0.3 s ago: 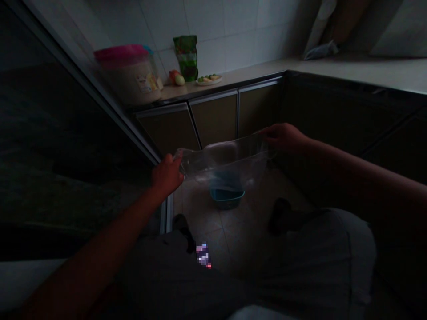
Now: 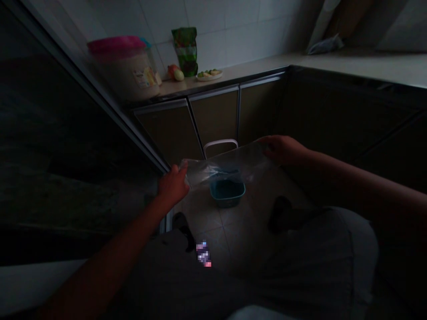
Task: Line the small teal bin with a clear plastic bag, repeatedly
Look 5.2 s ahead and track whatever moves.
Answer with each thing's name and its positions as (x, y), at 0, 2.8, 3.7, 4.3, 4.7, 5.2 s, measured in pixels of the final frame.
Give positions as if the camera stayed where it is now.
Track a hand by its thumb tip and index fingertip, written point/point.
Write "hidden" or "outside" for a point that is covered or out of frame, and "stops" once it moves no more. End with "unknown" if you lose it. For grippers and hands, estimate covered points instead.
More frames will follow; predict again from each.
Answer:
clear plastic bag: (225, 167) (220, 180) (226, 181) stops
left hand: (186, 183)/(186, 163) (205, 179)/(202, 172) (210, 188)/(212, 184) (207, 191)/(208, 192) (205, 200)/(206, 201) (206, 200)/(207, 201)
right hand: (264, 152)/(257, 143) (227, 180)/(225, 181) (246, 187)/(241, 183) (248, 184)/(249, 186) (252, 196)/(252, 196) (250, 195)/(251, 195)

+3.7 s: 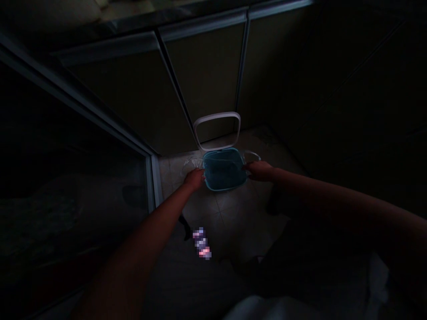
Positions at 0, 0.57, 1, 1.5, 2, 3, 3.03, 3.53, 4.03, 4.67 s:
left hand: (204, 178)/(206, 172) (201, 182)/(201, 183) (198, 193)/(200, 194) (199, 193)/(201, 193) (204, 173)/(202, 172) (200, 158)/(201, 161) (200, 157)/(201, 161) (200, 156)/(200, 159) stops
right hand: (249, 177)/(242, 171) (251, 172)/(251, 174) (255, 185)/(255, 185) (252, 183)/(253, 183) (249, 168)/(247, 169) (243, 158)/(240, 154) (243, 158)/(240, 155) (244, 152)/(244, 154) (240, 149)/(241, 152) (240, 151)/(242, 151)

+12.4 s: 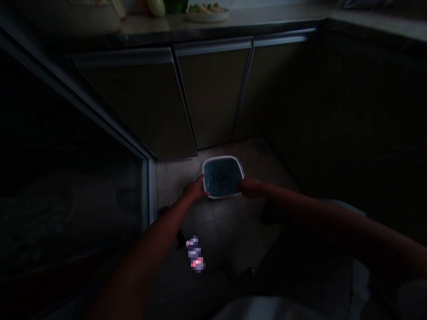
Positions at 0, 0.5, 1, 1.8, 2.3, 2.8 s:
left hand: (210, 193)/(204, 177) (210, 198)/(204, 200) (205, 171)/(194, 143) (192, 164)/(190, 156) (209, 219)/(209, 218) (213, 220)/(216, 207)

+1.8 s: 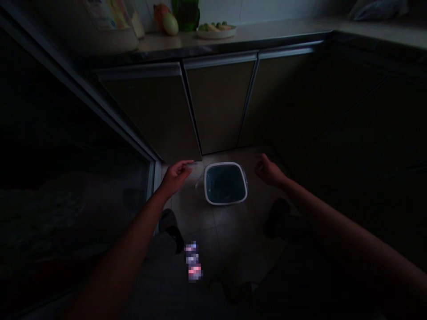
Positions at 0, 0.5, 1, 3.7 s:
white hinged bin rim: (225, 183) (225, 182) (225, 180) (222, 148)
left hand: (193, 169)/(192, 161) (208, 224)/(208, 224) (212, 226)/(216, 213) (199, 190)/(203, 189)

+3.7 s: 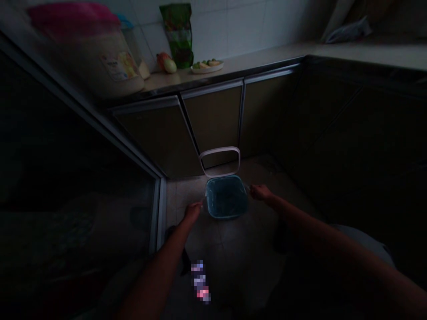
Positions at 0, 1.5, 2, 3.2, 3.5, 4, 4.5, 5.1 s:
white hinged bin rim: (220, 162) (220, 162) (220, 162) (220, 162) (220, 162) (220, 162) (221, 167) (224, 198)
clear plastic bag: (225, 196) (244, 308) (226, 274) (224, 236) (219, 239) (175, 242) stops
left hand: (201, 205)/(204, 204) (164, 261)/(166, 246) (192, 226)/(192, 228) (199, 217)/(197, 204) (199, 220)/(199, 209) (213, 245)/(214, 234) (214, 237)/(214, 227) (218, 242)/(217, 238)

